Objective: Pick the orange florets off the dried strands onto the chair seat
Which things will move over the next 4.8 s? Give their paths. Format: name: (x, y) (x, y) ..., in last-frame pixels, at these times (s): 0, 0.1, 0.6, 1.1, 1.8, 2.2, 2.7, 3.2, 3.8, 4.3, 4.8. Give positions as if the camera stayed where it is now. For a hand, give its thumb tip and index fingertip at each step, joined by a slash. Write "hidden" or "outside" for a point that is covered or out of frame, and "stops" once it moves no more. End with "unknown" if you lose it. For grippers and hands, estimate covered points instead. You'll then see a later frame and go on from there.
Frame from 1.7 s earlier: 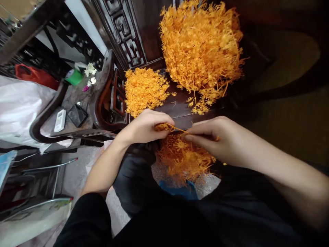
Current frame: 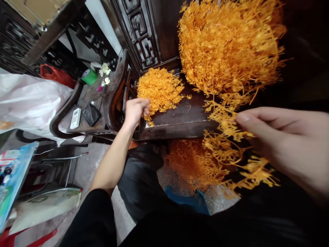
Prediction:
orange branching floret strand: (231, 141) (224, 145) (201, 138) (245, 143) (216, 145) (216, 143) (218, 154) (215, 147) (219, 134) (242, 127) (217, 129)
left hand: (152, 99)/(152, 106) (156, 107)/(154, 111) (214, 130)/(207, 127) (166, 118)/(166, 122) (183, 123)/(185, 128) (199, 133)/(200, 120) (169, 101)/(170, 104) (176, 100)/(174, 112) (193, 123)/(186, 128) (166, 105)/(166, 98) (195, 123)/(191, 131)
right hand: (230, 115)/(230, 126) (215, 120)/(221, 133) (196, 127)/(200, 133) (235, 105)/(250, 111) (207, 119)/(214, 122) (206, 115)/(215, 119) (199, 144)/(214, 139) (199, 138)/(214, 133) (212, 122)/(225, 118) (238, 112)/(261, 110) (217, 112)/(241, 110)

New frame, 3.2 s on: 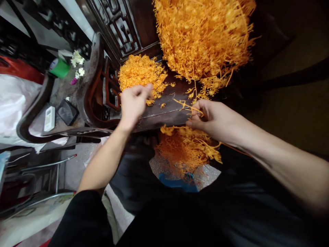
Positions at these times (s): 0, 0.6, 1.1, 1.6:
orange branching floret strand: (195, 132) (198, 119) (217, 110) (196, 114)
left hand: (156, 89)/(155, 102) (174, 111)/(169, 118) (147, 96)/(147, 89) (176, 110)/(172, 120)
right hand: (180, 126)/(193, 118) (191, 107)/(202, 102) (213, 95)/(231, 91) (194, 96)/(214, 92)

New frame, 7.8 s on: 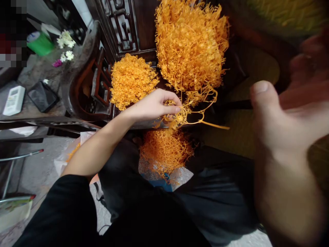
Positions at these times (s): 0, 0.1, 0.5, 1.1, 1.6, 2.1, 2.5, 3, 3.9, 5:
orange branching floret strand: (190, 112) (182, 120) (180, 120) (192, 125) (194, 124) (197, 121) (190, 123) (205, 118) (178, 116) (193, 106)
left hand: (182, 111)/(180, 111) (184, 115)/(181, 114) (182, 108)/(179, 107) (167, 88)/(168, 98) (160, 68)/(157, 80) (153, 74)/(149, 88) (196, 108)/(174, 120) (171, 102)/(156, 112) (185, 114)/(180, 115) (185, 110)/(174, 103)

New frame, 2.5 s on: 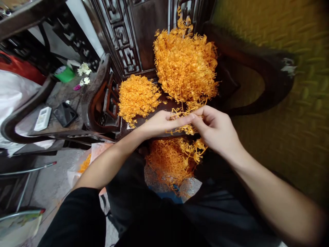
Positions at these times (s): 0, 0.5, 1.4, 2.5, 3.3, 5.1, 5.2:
orange branching floret strand: (189, 130) (203, 126) (179, 125) (190, 116) (202, 115) (191, 120) (192, 119)
left hand: (192, 118)/(176, 128) (171, 113)/(160, 122) (184, 123)/(180, 124) (183, 120)/(174, 114) (203, 127)/(201, 123) (151, 78)/(152, 92) (157, 84)/(158, 96)
right hand: (186, 115)/(192, 122) (210, 106)/(214, 111) (175, 120)/(185, 120) (194, 105)/(203, 107) (210, 94)/(204, 95) (189, 122)/(198, 129) unknown

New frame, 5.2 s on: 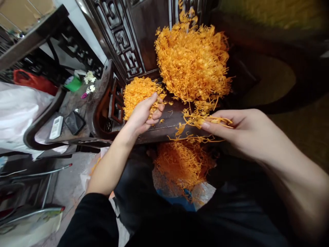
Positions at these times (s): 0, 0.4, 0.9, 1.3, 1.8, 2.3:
orange branching floret strand: (200, 126) (203, 118) (218, 108) (208, 120) (195, 138) hidden
left hand: (159, 89)/(161, 100) (158, 87)/(176, 114) (180, 110)/(166, 129) (195, 122)/(193, 114) (121, 85)/(123, 91) (142, 93)/(133, 86)

